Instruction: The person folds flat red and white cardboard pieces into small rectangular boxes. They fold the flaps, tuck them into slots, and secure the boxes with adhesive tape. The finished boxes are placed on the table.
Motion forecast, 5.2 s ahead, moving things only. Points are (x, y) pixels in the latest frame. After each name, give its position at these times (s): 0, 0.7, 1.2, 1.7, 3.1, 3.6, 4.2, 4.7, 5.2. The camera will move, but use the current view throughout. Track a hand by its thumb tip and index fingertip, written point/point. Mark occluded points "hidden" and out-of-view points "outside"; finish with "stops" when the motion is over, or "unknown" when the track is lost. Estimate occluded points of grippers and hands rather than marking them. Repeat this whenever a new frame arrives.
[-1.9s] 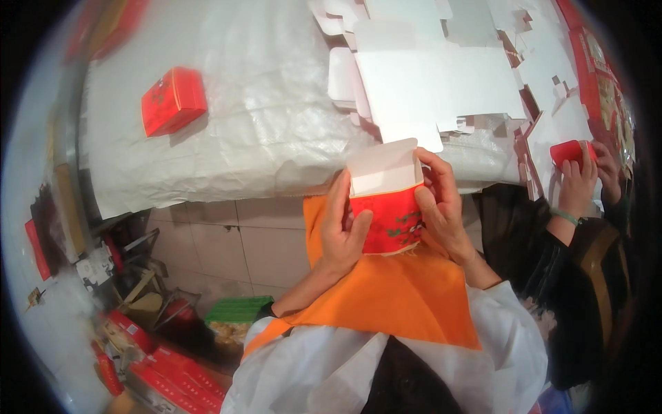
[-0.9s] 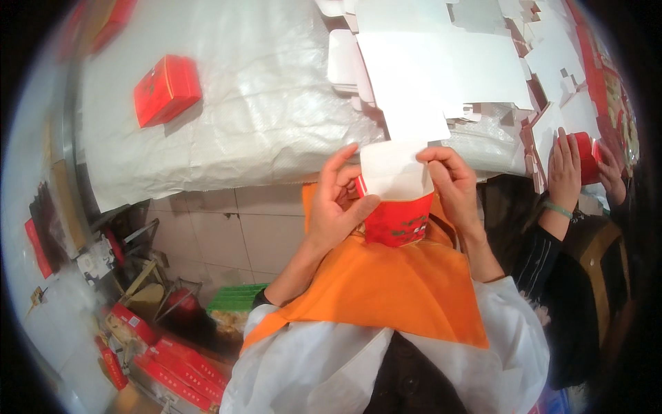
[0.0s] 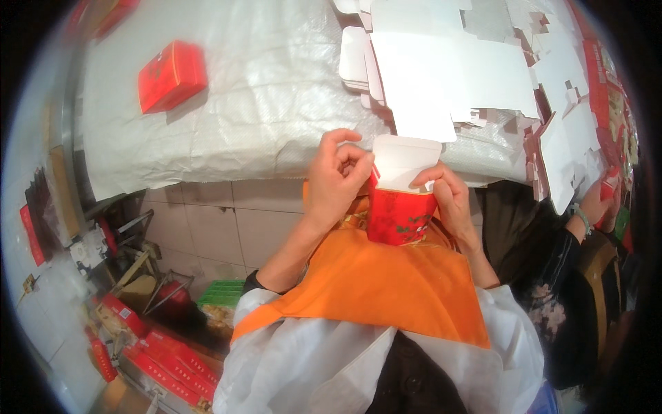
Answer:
red printed cardboard box with white-lined lid: (401, 207) (398, 207) (406, 209) (405, 216) (350, 120) (305, 79) (271, 68) (255, 81) (281, 25)
left hand: (368, 156)/(367, 150) (376, 191)/(358, 181) (394, 190)/(394, 175) (372, 186)/(379, 175) (328, 132)/(309, 113) (263, 82)/(264, 76) (259, 72)/(254, 67) (246, 90)/(221, 85) (249, 42)/(232, 33)
right hand: (431, 181)/(418, 185) (422, 183)/(435, 164) (421, 183)/(422, 171) (413, 185)/(407, 179) (521, 361)/(501, 390) unknown

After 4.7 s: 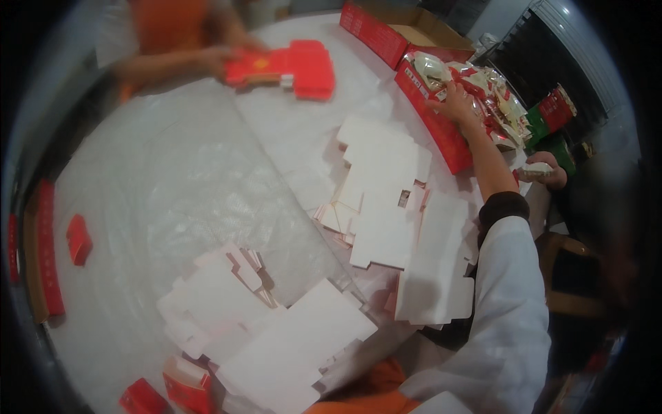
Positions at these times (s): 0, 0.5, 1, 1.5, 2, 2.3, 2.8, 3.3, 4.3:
red printed cardboard box with white-lined lid: (189, 387) (175, 372) (202, 393) (229, 390) (232, 386) (229, 383) (232, 372) (249, 406) outside
clear food packet with red edge: (434, 72) (470, 76) (257, 355) (277, 356) (280, 330) (278, 335) (242, 355) hidden hidden
left hand: (190, 400)/(173, 397) (170, 395)/(156, 387) outside/(171, 395) (210, 406)/(183, 388) (221, 401)/(187, 383) (216, 396)/(187, 378) (209, 394)/(198, 374) outside/(217, 393) outside
right hand: (427, 101)/(443, 78) (489, 69)/(470, 58) (274, 366)/(255, 333) (287, 361)/(268, 325) (292, 335)/(288, 305) (290, 345)/(290, 320) (282, 375)/(264, 360) outside/(253, 404) outside

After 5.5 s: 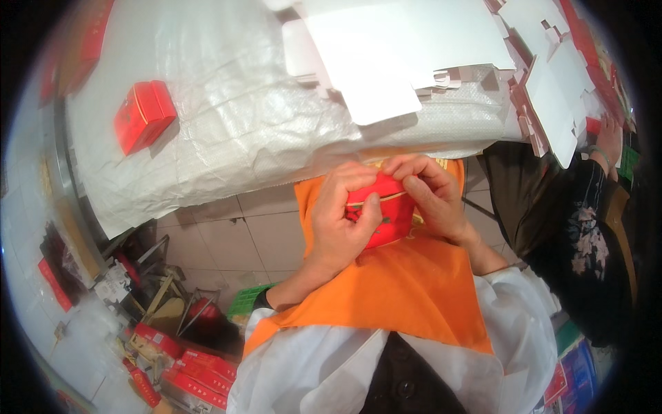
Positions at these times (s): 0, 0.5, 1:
left hand: (373, 195)/(371, 180) (362, 193)/(369, 178) (370, 198)/(366, 192)

